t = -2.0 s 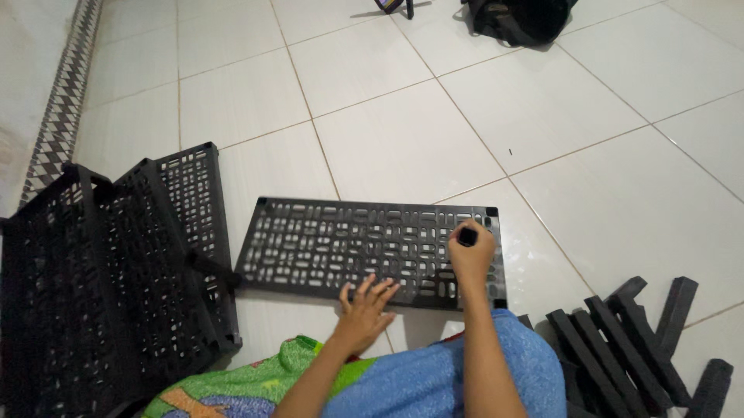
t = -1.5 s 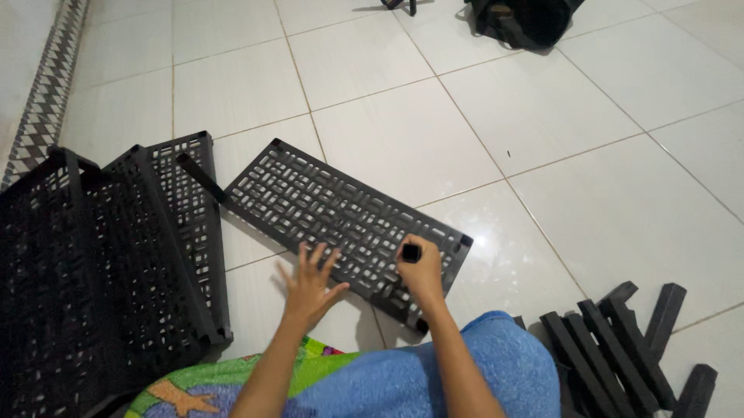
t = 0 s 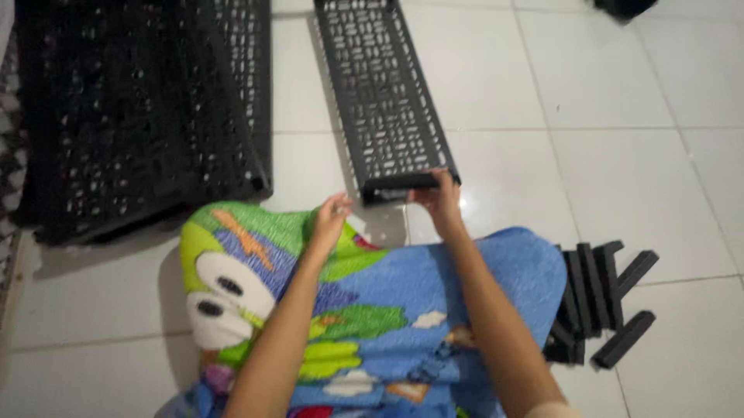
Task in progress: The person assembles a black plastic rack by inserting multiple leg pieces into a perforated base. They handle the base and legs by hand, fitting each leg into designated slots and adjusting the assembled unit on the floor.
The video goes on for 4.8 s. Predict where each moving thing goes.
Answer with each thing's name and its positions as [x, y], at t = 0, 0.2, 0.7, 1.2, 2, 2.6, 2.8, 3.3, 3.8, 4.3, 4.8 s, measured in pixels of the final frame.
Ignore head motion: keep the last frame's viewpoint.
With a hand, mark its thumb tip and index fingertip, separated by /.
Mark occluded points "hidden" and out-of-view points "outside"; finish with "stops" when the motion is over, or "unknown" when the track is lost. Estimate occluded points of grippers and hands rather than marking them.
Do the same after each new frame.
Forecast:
black perforated rack base panel: [381, 93] [371, 100] [373, 110] [376, 110] [373, 120] [380, 87] [387, 92] [388, 89] [389, 89] [390, 89] [385, 96]
black plastic leg: [407, 182] [400, 191] [399, 198] [324, 184] [319, 182] [342, 181] [337, 177] [337, 173] [341, 177] [341, 173] [336, 172]
left hand: [350, 209]/[347, 191] [339, 205]/[338, 194] [377, 220]/[371, 186] [333, 152]/[331, 167] [343, 154]/[341, 172] [365, 155]/[360, 170] [359, 149]/[353, 166] [359, 147]/[351, 166] [362, 152]/[355, 167] [366, 152]/[357, 168] [366, 120]/[367, 152]
right hand: [437, 169]/[426, 169] [421, 179]/[418, 177] [406, 190]/[408, 183] [429, 180]/[448, 161] [417, 190]/[435, 178] [419, 191]/[442, 178] [422, 192]/[446, 180] [418, 193]/[443, 181] stops

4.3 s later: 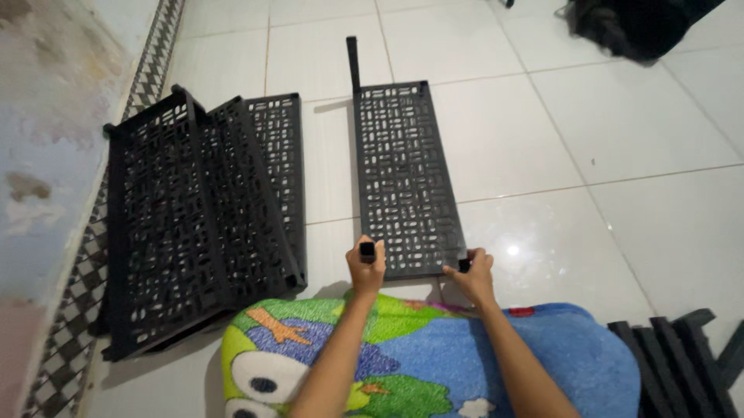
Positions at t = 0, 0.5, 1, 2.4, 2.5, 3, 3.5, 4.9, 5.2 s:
black perforated rack base panel: [403, 174] [400, 180] [403, 179] [390, 182] stops
black plastic leg: [367, 257] [362, 258] [360, 255] [336, 266] stops
black plastic leg: hidden hidden hidden [533, 243] [475, 266] [456, 283] [464, 267] [440, 264] [434, 264]
black plastic leg: hidden hidden hidden [516, 238] [454, 246] [386, 257] [389, 254] [386, 265] [386, 265]
left hand: [381, 241]/[375, 256] [376, 214]/[383, 241] [371, 216]/[374, 234] [418, 293]/[411, 285] [442, 281]/[425, 250] [398, 271]/[372, 245] [400, 278]/[383, 254] [465, 248]/[457, 259] [444, 237]/[443, 260]
right hand: [444, 269]/[470, 255] [443, 269]/[468, 255] [443, 271]/[469, 256] [513, 225]/[530, 207] [450, 234]/[464, 215] [438, 273]/[446, 245] [476, 281]/[478, 264] [435, 281]/[436, 259] [437, 283]/[436, 268]

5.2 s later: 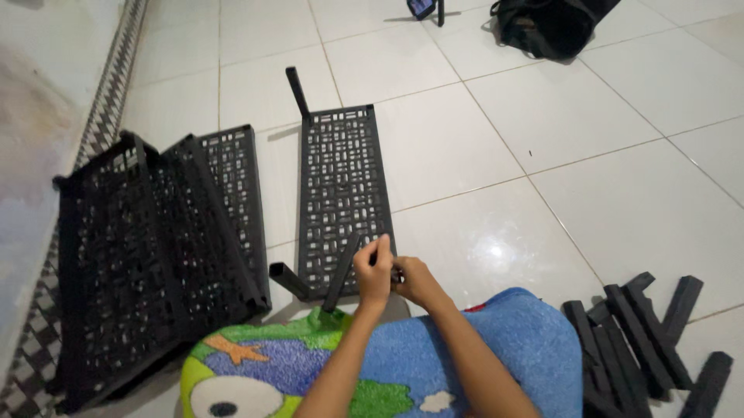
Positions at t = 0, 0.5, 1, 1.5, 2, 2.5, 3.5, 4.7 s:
black perforated rack base panel: [344, 195] [347, 195] [340, 200] [313, 234] [332, 201] [329, 189] stops
black plastic leg: [382, 266] [382, 269] [391, 271] [378, 302] [384, 281] [388, 266] [389, 258] [391, 265]
left hand: [386, 239]/[388, 261] [373, 233]/[380, 257] [393, 238]/[398, 250] [379, 295]/[371, 279] [404, 280]/[390, 252] [392, 285]/[393, 272] [390, 283]/[390, 272] [386, 288]/[392, 279]
right hand: [391, 285]/[389, 271] [394, 286]/[389, 272] [389, 282]/[387, 253] [413, 262]/[419, 232] [366, 254]/[375, 250] [376, 227]/[384, 243] [374, 233]/[386, 248] [376, 235]/[387, 247]

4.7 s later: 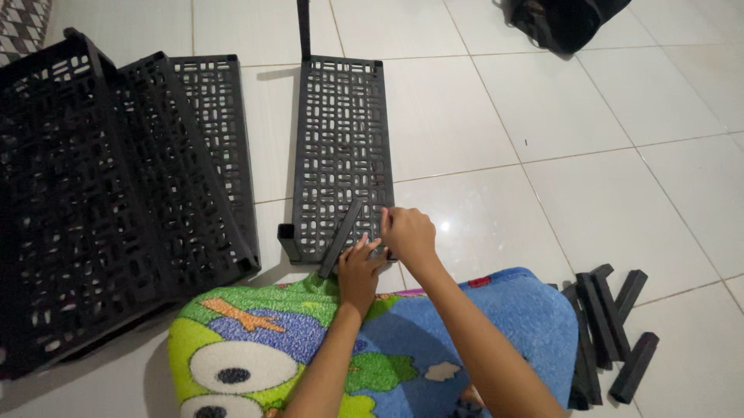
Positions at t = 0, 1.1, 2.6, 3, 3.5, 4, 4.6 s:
black perforated rack base panel: [342, 153] [344, 167] [352, 188] [381, 174] [398, 223] [406, 212] [399, 204]
black plastic leg: [289, 242] [289, 242] [249, 268] [244, 177] [284, 131] [304, 123] [295, 123]
black plastic leg: [396, 242] [399, 257] [367, 288] [306, 250] [242, 213] [269, 210] [262, 212]
black plastic leg: [341, 238] [341, 238] [484, 208] [481, 206] [535, 218] [564, 222] [559, 242]
left hand: [381, 263]/[387, 254] [361, 267]/[367, 259] [386, 285]/[374, 293] [322, 236]/[313, 255] [256, 195]/[223, 196] [400, 263]/[406, 234] [400, 253]/[403, 225]
right hand: [384, 209]/[392, 223] [387, 210]/[395, 221] [482, 207]/[500, 201] [483, 199]/[501, 196] [534, 213]/[555, 211] [593, 215]/[595, 215] [571, 228]/[594, 234]

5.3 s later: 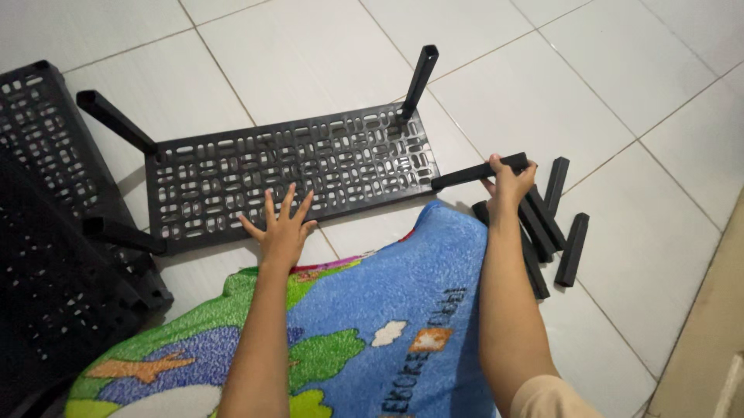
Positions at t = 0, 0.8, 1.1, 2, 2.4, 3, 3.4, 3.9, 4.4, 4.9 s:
black perforated rack base panel: [291, 176] [294, 180] [296, 176] [297, 179] [300, 179] [298, 178] [299, 179] [297, 178] [300, 185] [322, 180]
black plastic leg: [119, 123] [119, 123] [119, 123] [119, 123] [119, 123] [119, 123] [119, 123] [119, 123] [120, 142] [146, 174]
black plastic leg: [479, 172] [447, 165] [448, 168] [452, 164] [448, 168] [451, 167] [448, 168] [447, 163] [455, 140] [473, 84]
left hand: [316, 223]/[311, 194] [316, 224]/[311, 194] [316, 224]/[311, 194] [316, 224]/[311, 197] [317, 224]/[311, 196] [317, 225]/[313, 197] [318, 225]/[313, 196] [314, 230]/[310, 198] [317, 226]/[319, 195] [327, 200]/[314, 176]
right hand: [492, 157]/[516, 154] [445, 138]/[454, 146] [448, 145]/[457, 152] [446, 99]/[444, 130] [434, 120]/[443, 135] [436, 120]/[443, 138] [433, 120]/[440, 133] [437, 117]/[443, 132] [403, 162]/[403, 169] [390, 186]/[396, 155]

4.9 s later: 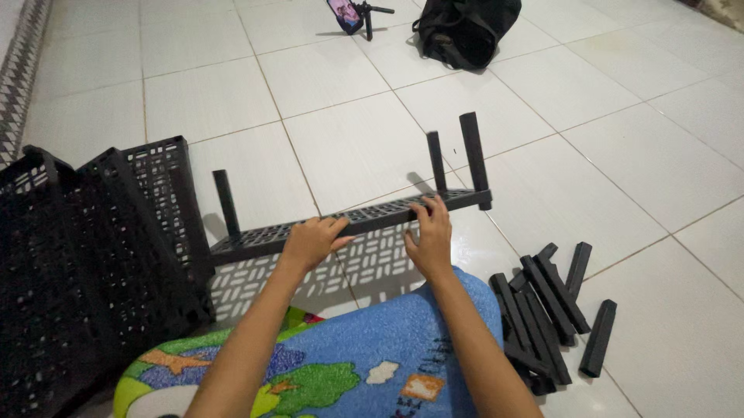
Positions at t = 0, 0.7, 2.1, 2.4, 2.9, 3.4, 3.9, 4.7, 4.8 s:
black perforated rack base panel: [351, 223] [358, 220] [362, 216] [376, 187] [379, 179] stops
black plastic leg: [227, 204] hidden hidden [279, 281] [292, 269] stops
black plastic leg: hidden hidden [218, 270] [263, 247] [275, 232] stops
black plastic leg: [474, 153] [440, 132] [386, 104] [378, 77] stops
short black plastic foot piece: hidden hidden [498, 300] [378, 256] [364, 248] [370, 253] [354, 260] stops
left hand: [353, 240]/[345, 220] [360, 207]/[346, 201] [314, 275]/[297, 271] [352, 231]/[334, 233] [353, 210]/[348, 219] stops
right hand: [407, 232]/[412, 206] [503, 241]/[512, 228] [491, 305]/[507, 292] [378, 262]/[387, 245] [363, 260]/[372, 239] [369, 262]/[378, 245] [356, 271]/[362, 252] [364, 263]/[361, 252] [365, 263]/[364, 251]

